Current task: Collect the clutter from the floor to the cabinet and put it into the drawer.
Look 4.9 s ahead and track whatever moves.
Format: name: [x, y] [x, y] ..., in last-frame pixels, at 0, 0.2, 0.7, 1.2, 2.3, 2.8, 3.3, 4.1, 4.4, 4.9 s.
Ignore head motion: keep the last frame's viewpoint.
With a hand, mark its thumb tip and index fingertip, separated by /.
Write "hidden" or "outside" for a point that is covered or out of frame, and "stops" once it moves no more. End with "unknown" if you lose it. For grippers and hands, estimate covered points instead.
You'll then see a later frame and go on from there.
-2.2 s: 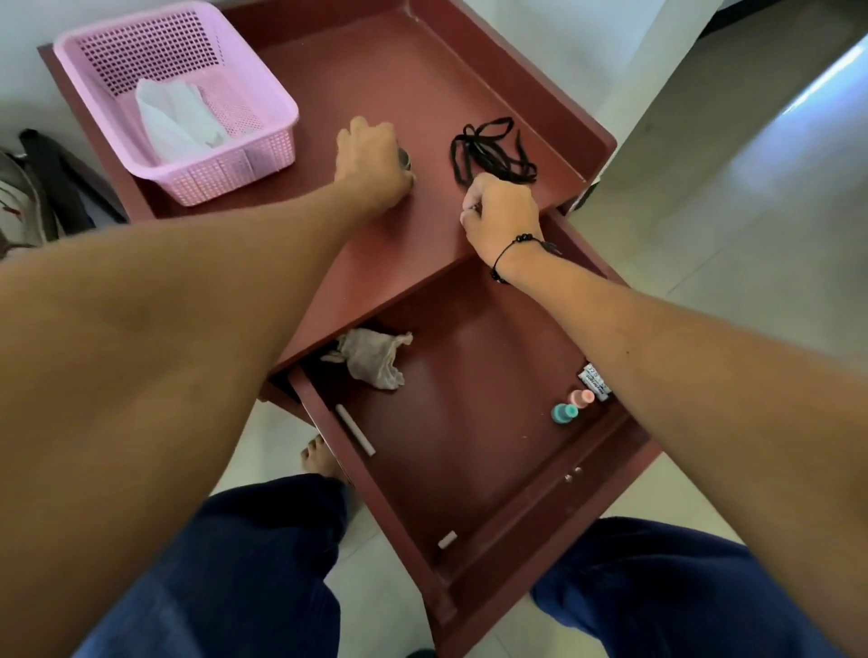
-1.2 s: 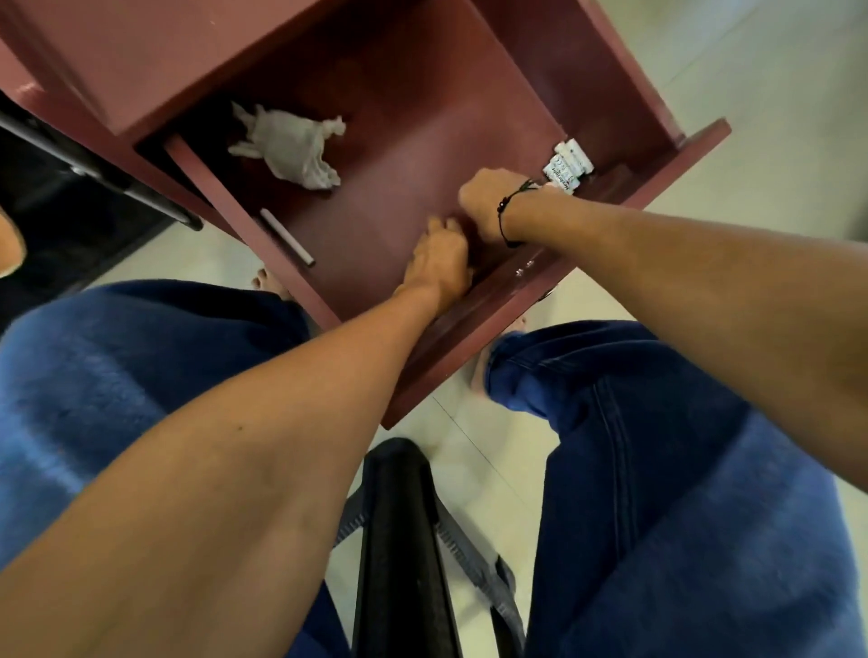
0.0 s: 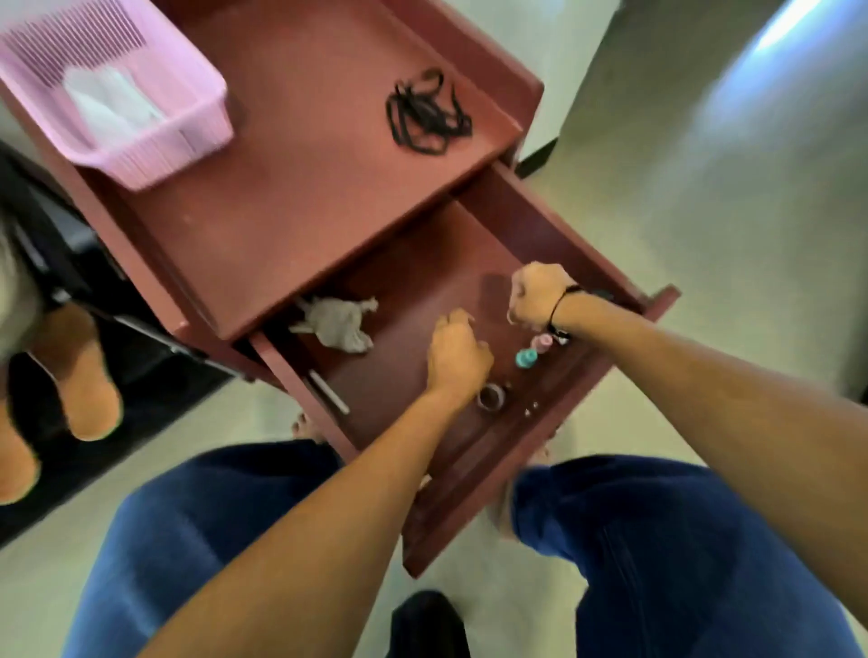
black shoelace: [426, 114] [426, 114] [425, 109] [416, 167] [448, 383] [489, 261] [527, 133] [496, 195] [250, 251] [502, 345]
left hand: [475, 344]/[468, 324] [450, 259]/[445, 240] [399, 194]/[407, 187] [406, 181]/[411, 130] [328, 356]/[362, 415] [448, 298]/[475, 402] [246, 156]/[292, 227] outside [27, 186]/[117, 223] [160, 178]/[207, 201]
right hand: [520, 309]/[521, 306] [482, 242]/[483, 248] [404, 147]/[415, 144] [428, 164]/[423, 174] [570, 290]/[563, 336] [459, 388]/[431, 226] [706, 217]/[727, 255] [748, 308]/[758, 343] [506, 428]/[511, 416] [550, 371]/[505, 426]

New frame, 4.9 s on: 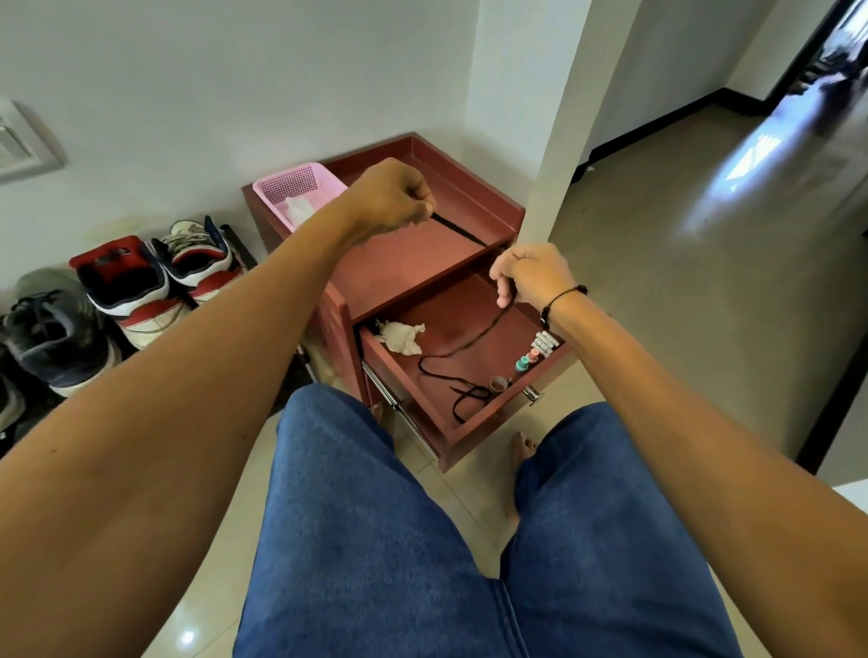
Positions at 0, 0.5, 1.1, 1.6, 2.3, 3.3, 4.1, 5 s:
black shoelace: [495, 278] [485, 287] [488, 314] [484, 240] [471, 249] [473, 269] [472, 277] [456, 316]
left hand: [421, 211]/[427, 217] [409, 166]/[433, 173] [466, 266]/[476, 273] [388, 266]/[401, 271] [398, 278]/[409, 289] [457, 272]/[468, 256] [460, 245]/[466, 262] [447, 261]/[467, 259]
right hand: [508, 271]/[494, 278] [478, 246]/[472, 263] [476, 256]/[482, 278] [521, 237]/[517, 251] [520, 239]/[521, 252] [479, 248]/[490, 264] [480, 231]/[486, 246] [472, 245]/[456, 247]

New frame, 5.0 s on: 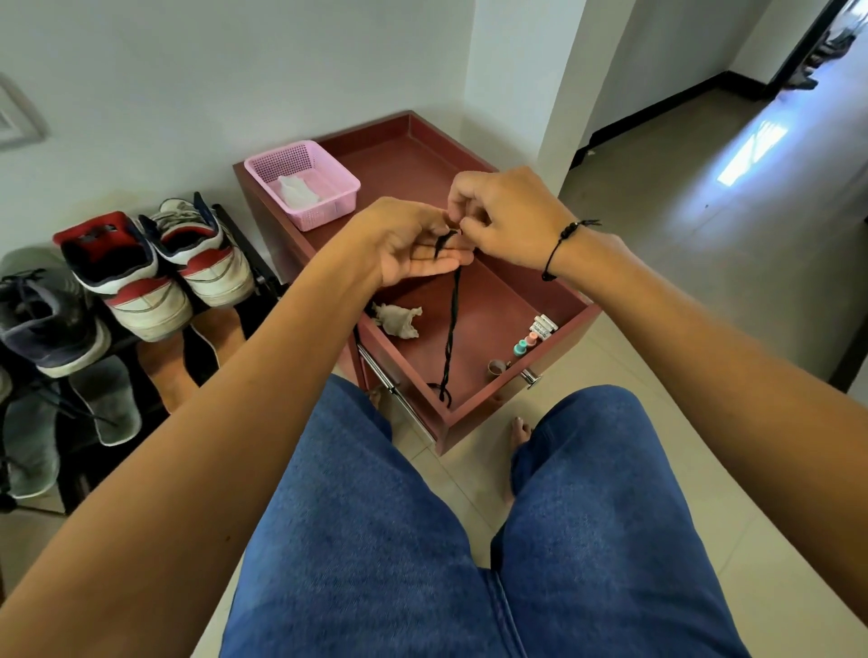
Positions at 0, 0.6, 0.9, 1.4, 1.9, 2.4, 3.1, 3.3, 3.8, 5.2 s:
black shoelace: [454, 292] [456, 297] [456, 277] [491, 202] [491, 205] [477, 258] [447, 267] [450, 262] [440, 257] [453, 264]
left hand: [445, 234]/[465, 231] [453, 231]/[468, 218] [471, 220]/[475, 230] [468, 211]/[486, 227] [450, 206]/[457, 233] [457, 218]/[461, 244] [435, 263]/[449, 253] [439, 263]/[457, 251] [433, 256]/[433, 243] [420, 253]/[421, 238]
right hand: [471, 216]/[454, 218] [468, 229]/[461, 220] [479, 183]/[465, 190] [571, 141]/[553, 149] [557, 198]/[549, 207] [506, 238]/[492, 250] [492, 210]/[480, 219] [458, 229]/[442, 234] [450, 255]/[449, 271] [477, 278]/[466, 288]

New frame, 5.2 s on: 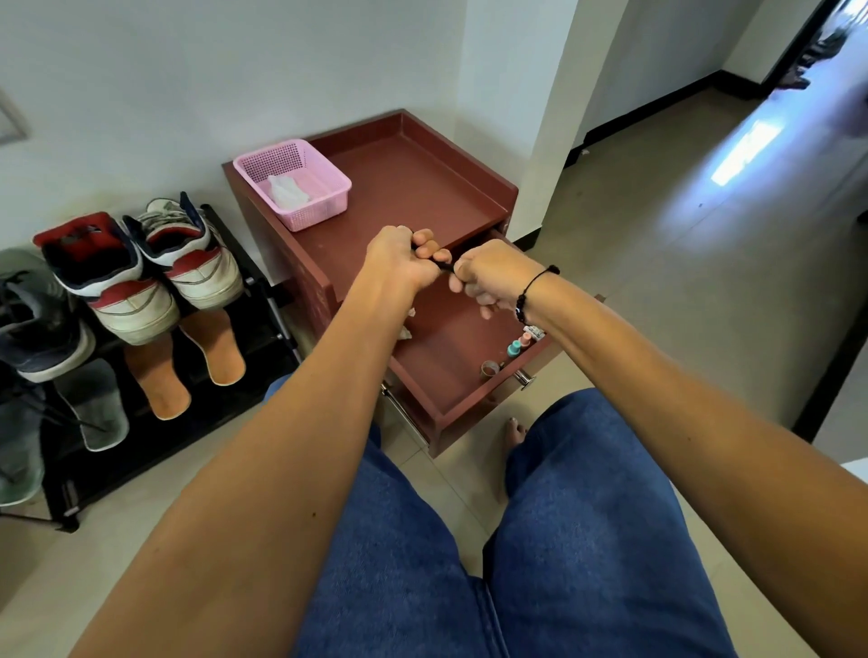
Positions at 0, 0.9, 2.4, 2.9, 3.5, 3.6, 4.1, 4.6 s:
black shoelace: [442, 265] [442, 300] [460, 226] [439, 222] [442, 288] [447, 302] [453, 348] [453, 371]
left hand: [409, 253]/[409, 238] [402, 248]/[424, 240] [446, 234]/[453, 247] [425, 215]/[446, 218] [434, 277]/[444, 284] [436, 296]/[437, 290] [444, 350]/[451, 350] [449, 360]/[453, 362]
right hand: [466, 279]/[455, 290] [498, 282]/[492, 308] [480, 205]/[485, 220] [446, 223]/[453, 253] [449, 297]/[444, 309] [459, 312]/[456, 324] [460, 363]/[462, 364] [466, 380]/[468, 383]

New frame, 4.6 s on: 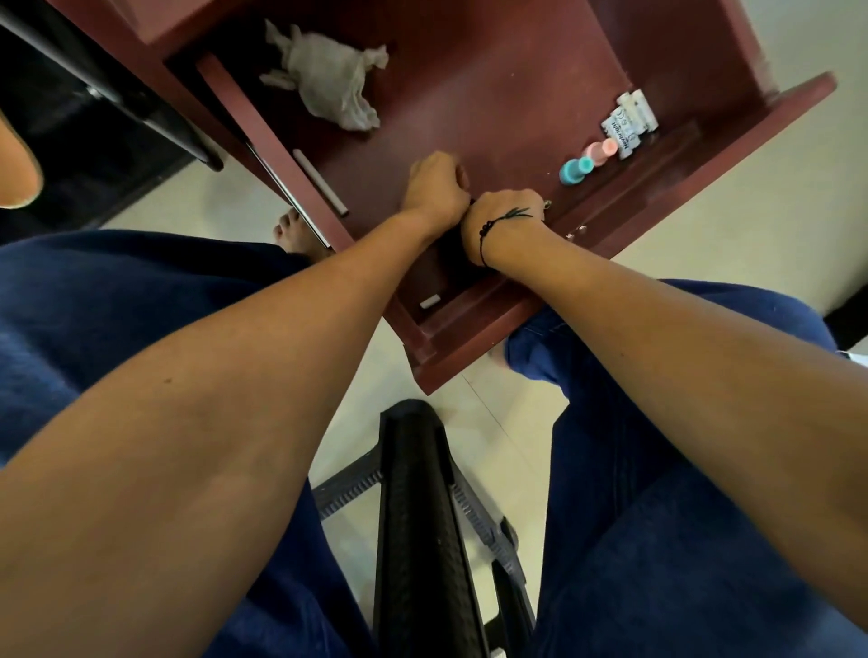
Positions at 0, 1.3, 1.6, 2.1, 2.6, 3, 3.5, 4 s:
black shoelace: [461, 233] hidden [512, 279] [512, 279] hidden hidden hidden hidden
red-brown wooden drawer: [481, 142] [481, 142] [497, 132] [485, 111] outside outside outside outside
left hand: [452, 184]/[460, 186] [510, 205]/[517, 181] [559, 314]/[576, 271] [488, 291]/[525, 253] [422, 130]/[452, 8] [396, 55]/outside [357, 35]/outside outside
right hand: [479, 234]/[481, 232] [574, 196]/[566, 185] [646, 251]/[632, 216] [592, 213]/[597, 181] [501, 46]/outside outside outside outside

